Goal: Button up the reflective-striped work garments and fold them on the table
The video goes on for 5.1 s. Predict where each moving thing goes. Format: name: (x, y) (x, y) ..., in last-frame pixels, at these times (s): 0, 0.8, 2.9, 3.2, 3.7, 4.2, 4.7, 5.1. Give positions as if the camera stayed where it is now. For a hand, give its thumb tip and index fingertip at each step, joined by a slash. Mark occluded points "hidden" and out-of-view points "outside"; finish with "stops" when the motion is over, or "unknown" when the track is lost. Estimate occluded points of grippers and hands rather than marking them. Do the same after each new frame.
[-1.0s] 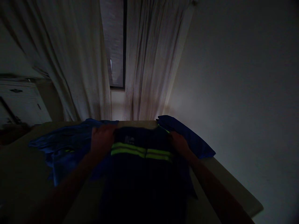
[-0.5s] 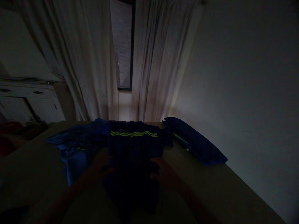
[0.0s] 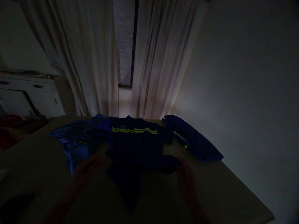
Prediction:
navy work shirt with reflective stripes: (135, 152) (139, 158) (139, 168) (138, 164) (138, 161) stops
left hand: (102, 163)/(105, 165) (131, 200)/(129, 170) (126, 204)/(131, 195) (133, 167)/(135, 157) (137, 169)/(140, 164) (139, 177)/(141, 171) (135, 175)/(139, 171) (137, 170)/(138, 174)
right hand: (174, 164)/(171, 159) (196, 176)/(193, 174) (155, 187)/(156, 188) (142, 172)/(142, 170) (144, 167)/(143, 166) (143, 168)/(143, 166) (146, 171)/(143, 168) (140, 175)/(139, 171)

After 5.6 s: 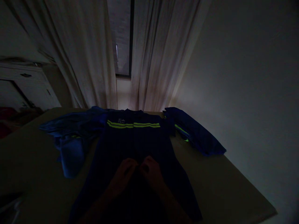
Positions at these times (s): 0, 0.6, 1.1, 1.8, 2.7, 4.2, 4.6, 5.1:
navy work shirt with reflective stripes: (135, 156) (135, 159) (135, 158) (135, 157) (135, 156) (134, 157) (134, 158) (134, 163)
left hand: (133, 166)/(138, 166) (138, 189)/(142, 175) (135, 158)/(136, 156) (136, 160)/(135, 154) (135, 159)/(137, 158) (134, 157)/(135, 157) (136, 160)/(139, 156) (132, 179)/(138, 168)
right hand: (139, 167)/(139, 168) (142, 166)/(139, 162) (142, 163)/(138, 158) (140, 161)/(138, 160) (139, 161)/(139, 161) (138, 160)/(136, 162) (141, 158)/(140, 158) (139, 163)/(135, 153)

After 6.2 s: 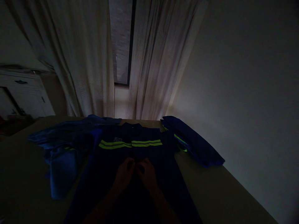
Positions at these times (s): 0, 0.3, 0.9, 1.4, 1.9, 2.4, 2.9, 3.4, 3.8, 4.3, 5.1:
left hand: (134, 162)/(135, 162) (134, 161)/(135, 162) (137, 169)/(139, 161) (132, 149)/(133, 146) (132, 149)/(134, 149) (132, 148)/(134, 149) (133, 148)/(134, 149) (134, 148)/(135, 149) (134, 148)/(135, 148) (135, 149)/(137, 148) (132, 148)/(135, 143)
right hand: (137, 167)/(135, 166) (137, 166)/(135, 167) (155, 154)/(153, 153) (142, 166)/(137, 161) (136, 154)/(135, 152) (139, 152)/(136, 149) (137, 152)/(135, 151) (137, 152)/(136, 150) (137, 153)/(135, 151) (141, 150)/(140, 149) (144, 149)/(142, 146)

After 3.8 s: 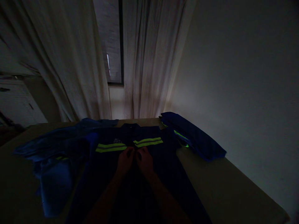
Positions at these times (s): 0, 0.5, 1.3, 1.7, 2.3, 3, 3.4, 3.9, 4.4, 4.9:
navy work shirt with reflective stripes: (133, 173) (132, 173) (134, 173) (134, 179) (131, 187) (131, 188) (131, 191) (130, 189) (131, 186) (130, 184)
left hand: (133, 149)/(135, 150) (135, 151)/(137, 149) (132, 149)/(134, 144) (130, 148)/(130, 141) outside outside outside (131, 221)/(137, 208) (137, 216)/(134, 216) (135, 216)/(137, 218)
right hand: (137, 154)/(134, 153) (141, 151)/(139, 150) (144, 150)/(142, 147) outside/(151, 214) outside/(162, 206) outside/(157, 216) outside/(161, 218) outside/(152, 206) (160, 219)/(153, 201) (150, 220)/(142, 217)

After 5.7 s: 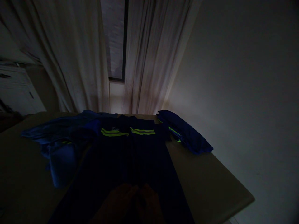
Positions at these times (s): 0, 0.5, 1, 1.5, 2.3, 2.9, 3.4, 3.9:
left hand: (126, 197)/(136, 191) (129, 195)/(134, 193) (132, 191)/(132, 191) (132, 196)/(133, 193) (131, 193)/(134, 191) (129, 196)/(134, 197) (131, 194)/(135, 186) (129, 190)/(134, 185)
right hand: (138, 199)/(133, 196) (137, 193)/(133, 197) (136, 195)/(135, 193) (135, 195)/(133, 194) (136, 194)/(135, 194) (138, 189)/(138, 192) (138, 178)/(135, 177) (130, 168)/(134, 163)

